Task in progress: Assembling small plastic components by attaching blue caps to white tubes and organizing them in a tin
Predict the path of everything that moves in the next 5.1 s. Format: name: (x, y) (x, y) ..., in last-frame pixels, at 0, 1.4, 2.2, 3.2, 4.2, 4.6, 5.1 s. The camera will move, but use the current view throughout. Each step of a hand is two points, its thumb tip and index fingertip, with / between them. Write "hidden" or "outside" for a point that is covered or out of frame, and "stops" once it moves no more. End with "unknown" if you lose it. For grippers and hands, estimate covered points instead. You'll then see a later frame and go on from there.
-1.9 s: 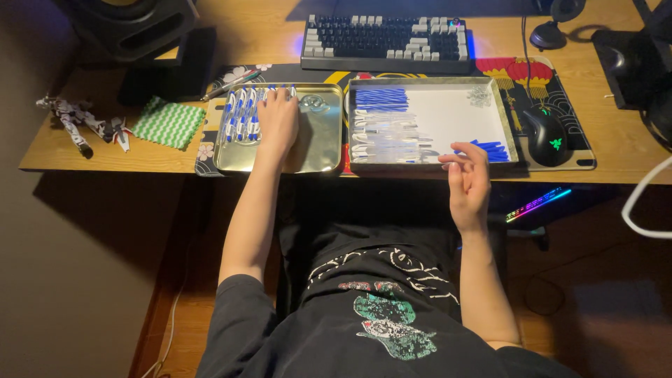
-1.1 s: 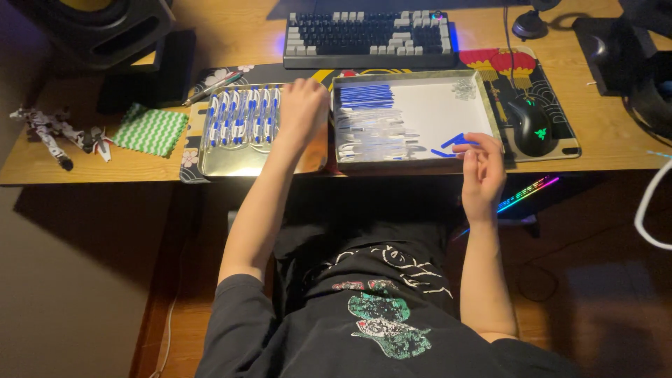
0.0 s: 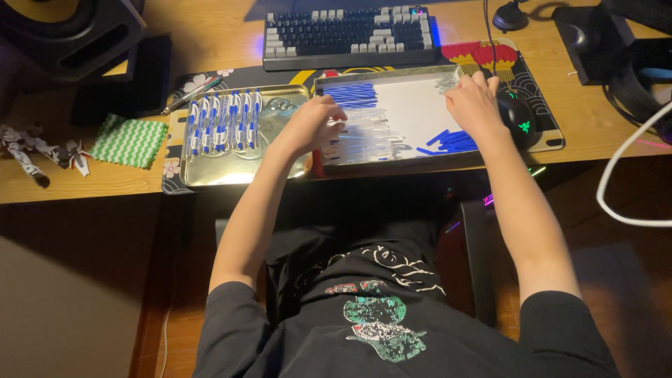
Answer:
white and clear pen tube: (336, 125) (303, 109) (353, 136) (357, 143) (296, 132) (304, 137) (332, 141)
small metal spring: hidden (428, 93) (399, 115) (374, 133) hidden hidden hidden
left hand: (339, 129)/(343, 122) (284, 65)/(292, 59) (370, 137)/(364, 106) (372, 147)/(366, 110) (313, 134)/(299, 111) (318, 140)/(309, 117) (347, 144)/(345, 122)
right hand: (447, 98)/(449, 102) (428, 104)/(425, 95) (401, 116)/(400, 109) (373, 137)/(373, 124) (378, 92)/(375, 89) (374, 92)/(373, 93) (439, 71)/(442, 66)

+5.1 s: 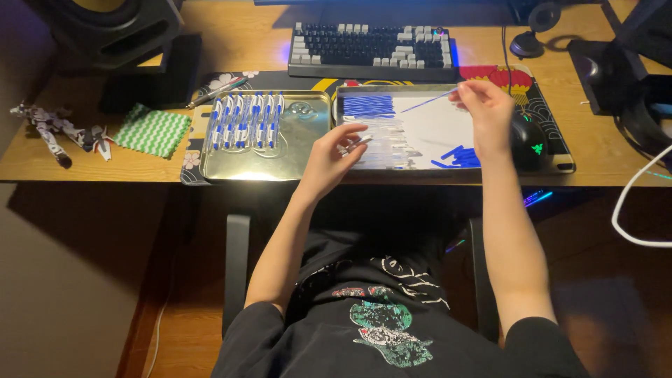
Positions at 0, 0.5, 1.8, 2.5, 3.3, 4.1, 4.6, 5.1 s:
white and clear pen tube: (353, 145) (362, 145) (362, 144) (365, 147) (377, 155) (378, 155) (386, 165) (388, 181)
thin blue ink refill: (428, 102) (414, 125) hidden hidden hidden hidden hidden hidden
blue plastic cap: hidden hidden hidden (445, 120) (408, 143) (403, 149) (409, 165) (410, 178)
left hand: (367, 149)/(368, 127) (374, 149)/(375, 119) (374, 150)/(375, 123) (378, 151)/(382, 127) (389, 159)/(393, 147) (388, 160)/(395, 150) (395, 171)/(401, 162) (405, 172)/(415, 166)
right hand: (460, 87)/(463, 83) (455, 107)/(457, 104) (444, 151)/(443, 149) (435, 127)/(433, 113) (411, 136)/(415, 128) (401, 150)/(404, 140) (398, 175)/(404, 120) (414, 179)/(416, 113)

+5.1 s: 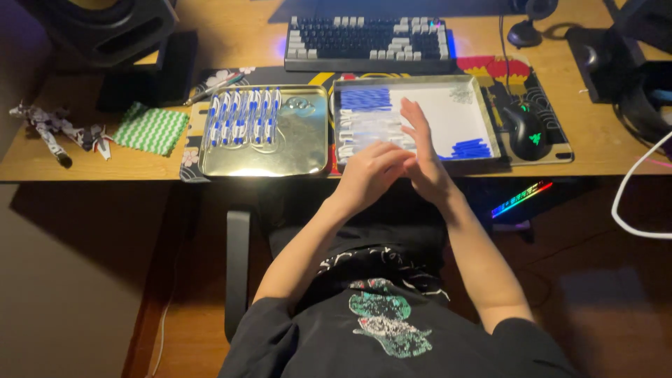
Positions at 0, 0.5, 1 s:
white and clear pen tube: (386, 174) (389, 190) (378, 181)
left hand: (403, 165)/(413, 158) (400, 191)/(402, 180) (373, 184)/(376, 179)
right hand: (412, 171)/(413, 106) (441, 162)/(414, 162) (441, 169)/(421, 164)

